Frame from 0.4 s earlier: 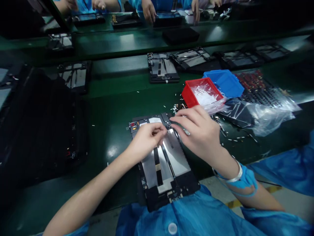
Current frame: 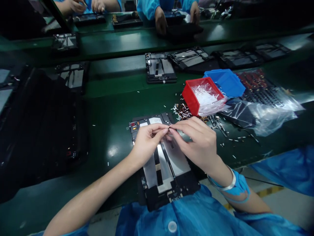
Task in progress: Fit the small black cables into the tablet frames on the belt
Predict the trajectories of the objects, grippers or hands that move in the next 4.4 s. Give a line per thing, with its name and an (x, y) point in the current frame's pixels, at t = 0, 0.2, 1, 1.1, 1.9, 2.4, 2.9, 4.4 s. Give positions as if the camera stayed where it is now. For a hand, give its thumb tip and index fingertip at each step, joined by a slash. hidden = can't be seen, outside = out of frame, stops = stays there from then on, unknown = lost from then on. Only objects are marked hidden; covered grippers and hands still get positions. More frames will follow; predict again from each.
small black cable: (169, 128) (171, 129) (177, 129) (177, 129) (168, 133) (138, 157) (137, 156) (139, 150)
left hand: (171, 130)/(172, 134) (171, 133)/(173, 134) (174, 136)/(180, 129) (174, 137)/(180, 130) (173, 134)/(174, 116) (122, 175)/(129, 163) (127, 177)/(138, 163) (138, 176)/(145, 159)
right hand: (174, 128)/(169, 131) (175, 127)/(171, 132) (180, 125)/(177, 128) (179, 127)/(177, 130) (172, 130)/(166, 134) (136, 153)/(137, 145) (138, 149)/(137, 146) (142, 141)/(142, 143)

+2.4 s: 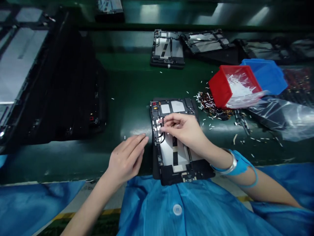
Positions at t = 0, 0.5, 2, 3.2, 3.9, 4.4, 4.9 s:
black tablet frame: (180, 141) (180, 141) (180, 141) (180, 141) (210, 94) outside outside
small black cable: (162, 133) (159, 133) (161, 128) (162, 129) (178, 71) hidden hidden
left hand: (140, 149)/(150, 138) (144, 152)/(156, 141) (158, 152)/(164, 139) (153, 140)/(156, 125) (167, 144)/(166, 112) (145, 21)/(151, 21) (141, 26)/(136, 17)
right hand: (159, 130)/(160, 123) (159, 127)/(158, 125) (162, 122)/(162, 123) (204, 125)/(203, 121) (229, 118)/(216, 97) (216, 118)/(210, 107) (201, 122)/(191, 121)

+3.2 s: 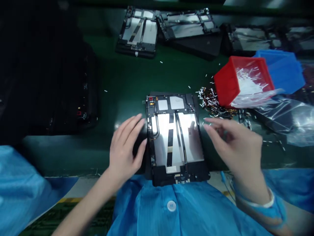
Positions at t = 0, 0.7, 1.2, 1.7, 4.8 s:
black tablet frame: (176, 139) (212, 93) outside hidden hidden
black tablet frame: (187, 25) (187, 25) (187, 25) (187, 25) (233, 19)
black tablet frame: (253, 38) (253, 38) (253, 38) (253, 38) (221, 41)
small black cable: (156, 128) (177, 61) hidden hidden hidden
left hand: (146, 141)/(149, 124) (155, 154)/(161, 111) outside (138, 1)/outside (209, 13)/(212, 12)
right hand: (203, 127)/(202, 122) (234, 122)/(221, 95) (217, 120)/(212, 107) (201, 123)/(189, 121) (179, 140)/(181, 140)

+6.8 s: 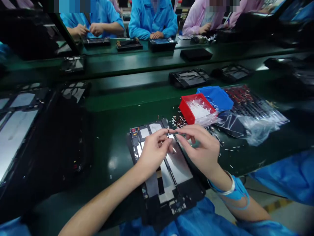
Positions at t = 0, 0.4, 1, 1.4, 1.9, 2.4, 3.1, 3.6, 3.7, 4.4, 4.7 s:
small black cable: (169, 132) (172, 134) (171, 132) (168, 132) (171, 134) (151, 148) (133, 159) (135, 159) (136, 158) (139, 153) (138, 149)
left hand: (173, 138)/(177, 134) (169, 142)/(170, 151) (169, 137)/(173, 145) (166, 138)/(169, 148) (173, 140)/(179, 141) (122, 158)/(127, 148) (127, 183)/(138, 169) (126, 182)/(137, 171) (127, 181)/(138, 170) (145, 181)/(145, 161) (145, 182)/(146, 162)
right hand: (178, 133)/(175, 133) (175, 134)/(172, 136) (174, 134)/(172, 136) (170, 137)/(167, 138) (182, 127)/(174, 125) (153, 153)/(150, 146) (140, 161)/(138, 156) (141, 152)/(143, 154) (143, 150)/(145, 152) (145, 148)/(146, 151) (145, 146)/(146, 149)

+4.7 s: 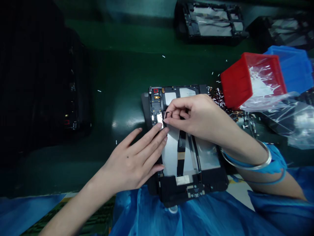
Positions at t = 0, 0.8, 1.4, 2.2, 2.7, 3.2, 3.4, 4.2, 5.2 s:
black tablet frame: (184, 142) (184, 142) (176, 141) (97, 45) (66, 8) stops
black tablet frame: (212, 21) (212, 21) (212, 21) (212, 21) (212, 21) outside outside (174, 144) (182, 144)
small black cable: (165, 121) (165, 119) (161, 131) hidden hidden hidden hidden hidden hidden
small black cable: hidden hidden hidden hidden (261, 121) (268, 120) (280, 130) (260, 149) (232, 125)
left hand: (165, 164)/(168, 139) (169, 155)/(169, 131) (166, 197)/(155, 160) unknown
right hand: (168, 117)/(169, 122) (170, 113)/(168, 115) (211, 152)/(203, 135) (262, 143)/(244, 139) (269, 126)/(265, 126) (277, 129)/(276, 131) (291, 131)/(285, 135) (279, 142)/(270, 141) (245, 121)/(238, 123)

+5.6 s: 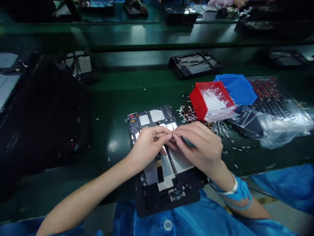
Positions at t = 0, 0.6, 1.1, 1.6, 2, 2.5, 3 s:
small black cable: (173, 132) (171, 129) (149, 132) (140, 144) (141, 146) (142, 141) (141, 138)
left hand: (176, 135)/(178, 140) (172, 132)/(171, 139) (116, 151)/(121, 142) (125, 170)/(136, 160) (125, 167)/(135, 158) (140, 173)/(142, 154) (142, 176)/(144, 156)
right hand: (176, 135)/(173, 139) (191, 120)/(185, 113) (146, 140)/(144, 133) (139, 147)/(137, 141) (139, 139)/(140, 141) (141, 134)/(142, 135) (141, 134)/(143, 136)

